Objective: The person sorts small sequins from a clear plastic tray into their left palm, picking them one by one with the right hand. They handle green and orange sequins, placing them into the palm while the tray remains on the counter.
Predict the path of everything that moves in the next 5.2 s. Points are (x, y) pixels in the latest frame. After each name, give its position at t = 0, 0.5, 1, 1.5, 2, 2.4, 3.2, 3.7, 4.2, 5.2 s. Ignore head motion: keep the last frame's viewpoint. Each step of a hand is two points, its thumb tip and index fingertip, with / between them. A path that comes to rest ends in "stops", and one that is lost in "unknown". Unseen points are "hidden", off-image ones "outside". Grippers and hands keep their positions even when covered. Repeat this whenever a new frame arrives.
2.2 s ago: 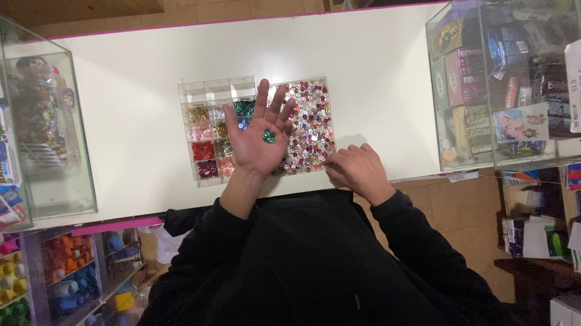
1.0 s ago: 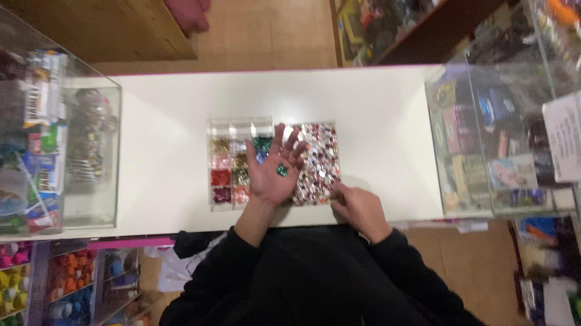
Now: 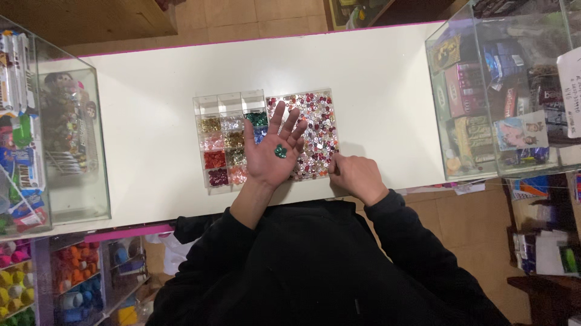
bunch of green sequins: (281, 151) (283, 151) (285, 151) (286, 154) (284, 153) (284, 152) (294, 155) (290, 151) (296, 159) (208, 156)
left hand: (242, 121)/(281, 104) (245, 123)/(283, 105) (250, 123)/(285, 106) (252, 123)/(286, 106) (250, 124)/(285, 107) (251, 122)/(285, 106) (251, 124)/(300, 104) (271, 120)/(292, 103) (276, 127)/(302, 118) (163, 137)/(192, 112)
right hand: (331, 175)/(336, 171) (332, 175)/(338, 171) (333, 175)/(336, 169) (336, 176)/(339, 171) (334, 175)/(335, 172) (335, 174)/(335, 170) (296, 155)/(298, 149) (337, 138)/(334, 132) (339, 134)/(335, 131) (257, 137)/(255, 132)

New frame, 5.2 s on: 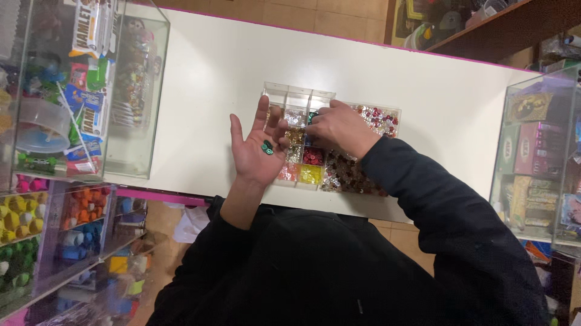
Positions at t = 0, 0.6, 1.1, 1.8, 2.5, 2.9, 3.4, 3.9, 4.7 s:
bunch of green sequins: (267, 148) (262, 146) (268, 146) (336, 145) (339, 153) (331, 155) (331, 150) (331, 151) (333, 154)
left hand: (229, 118)/(264, 100) (224, 117)/(258, 98) (231, 117)/(264, 98) (302, 107)/(353, 98) (307, 118)/(351, 108) (300, 120)/(342, 109) (300, 114)/(342, 103) (302, 116)/(342, 106) (299, 120)/(346, 108)
right hand: (314, 140)/(314, 135) (315, 136)/(311, 141) (315, 134)/(313, 138) (342, 158)/(345, 152) (394, 174)/(392, 171) (390, 172)/(385, 171) (381, 170)/(383, 168) (374, 169)/(382, 169) (339, 159)/(348, 158)

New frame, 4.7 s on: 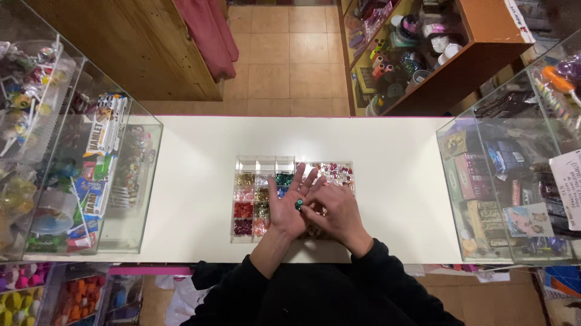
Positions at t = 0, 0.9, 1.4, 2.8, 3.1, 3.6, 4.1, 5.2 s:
bunch of green sequins: (299, 205) (272, 198) (272, 199) (278, 199) (288, 198) (277, 196) stops
left hand: (265, 180)/(302, 165) (233, 181)/(266, 158) (234, 181)/(266, 159) (243, 177)/(273, 158) (251, 177)/(285, 158) (239, 178)/(272, 157) stops
right hand: (300, 206)/(308, 204) (355, 202)/(358, 208) (314, 203)/(306, 196) (307, 197)/(310, 195) (291, 195)/(296, 193) (349, 203)/(345, 201) (329, 231)/(328, 235) (333, 220)/(341, 224)

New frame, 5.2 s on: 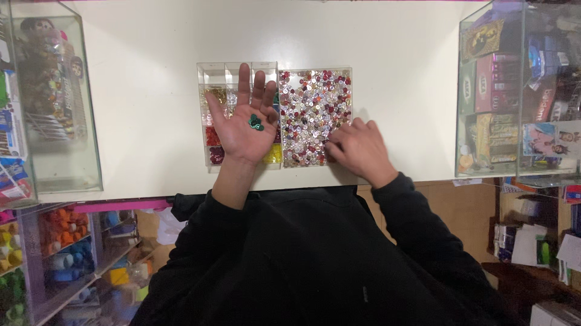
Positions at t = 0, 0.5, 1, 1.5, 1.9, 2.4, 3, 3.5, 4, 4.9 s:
bunch of green sequins: (256, 122) (259, 123) (259, 123) (254, 124) (253, 124) (249, 125) (253, 124) (250, 123) (244, 131) (227, 132)
left hand: (204, 98)/(245, 69) (208, 97)/(249, 69) (209, 96)/(250, 69) (204, 98)/(244, 72) (202, 99)/(241, 71) (197, 100)/(235, 72) (203, 98)/(242, 71) (200, 97)/(238, 70) (194, 103)/(232, 80) (164, 121)/(202, 81)
right hand: (326, 143)/(333, 146) (340, 134)/(336, 138) (312, 140)/(311, 137) (293, 146)/(299, 119) (302, 115)/(313, 90) (300, 148)/(299, 121) (299, 122)/(307, 90) (305, 133)/(306, 123) (293, 140)/(294, 136) (287, 129)/(289, 131)

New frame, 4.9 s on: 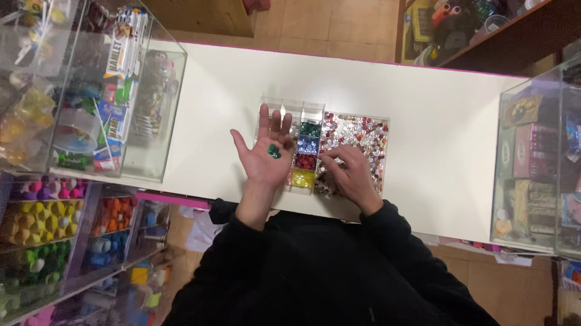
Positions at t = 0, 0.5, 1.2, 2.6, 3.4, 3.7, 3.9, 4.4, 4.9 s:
bunch of green sequins: (273, 151) (279, 114) (294, 111) (303, 110) hidden hidden hidden hidden hidden
left hand: (228, 133)/(264, 109) (242, 84)/(280, 71) (260, 77)/(302, 70) (276, 75)/(326, 76) (272, 75)/(328, 72) (287, 77)/(326, 79) (280, 90)/(313, 103) (275, 110)/(280, 103) (264, 119)/(262, 109)
right hand: (324, 158)/(325, 160) (346, 172)/(341, 175) (354, 164)/(350, 171) (361, 159)/(355, 170) (363, 157)/(356, 169) (363, 157)/(355, 170) (369, 156)/(361, 165) (330, 145)/(335, 141) (302, 151)/(316, 132)

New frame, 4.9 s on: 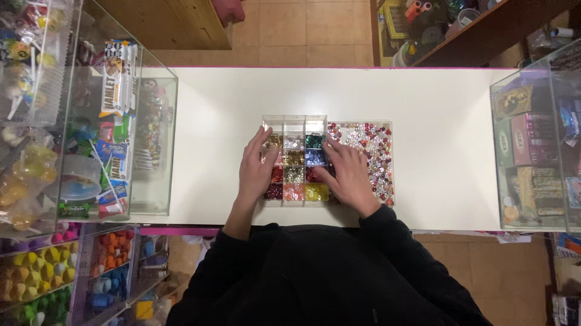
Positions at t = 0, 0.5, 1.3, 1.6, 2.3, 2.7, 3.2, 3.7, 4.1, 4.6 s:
orange sequin: hidden hidden hidden hidden hidden hidden hidden (335, 151) (328, 155) (323, 155)
left hand: (277, 143)/(270, 130) (277, 153)/(277, 143) (348, 205)/(346, 200) (349, 209)/(345, 204) (354, 180)/(354, 175) (305, 135)/(320, 133) (312, 126)/(325, 124) (300, 121)/(337, 104) (288, 127)/(329, 106) (288, 122)/(325, 106)
right hand: (315, 168)/(324, 146) (327, 172)/(335, 156) (381, 180)/(383, 175) (382, 175)/(381, 165) (375, 157)/(373, 153) (367, 145)/(366, 143) (361, 145)/(369, 145) (344, 146)/(347, 144) (382, 140)/(379, 137) (372, 150)/(372, 145)

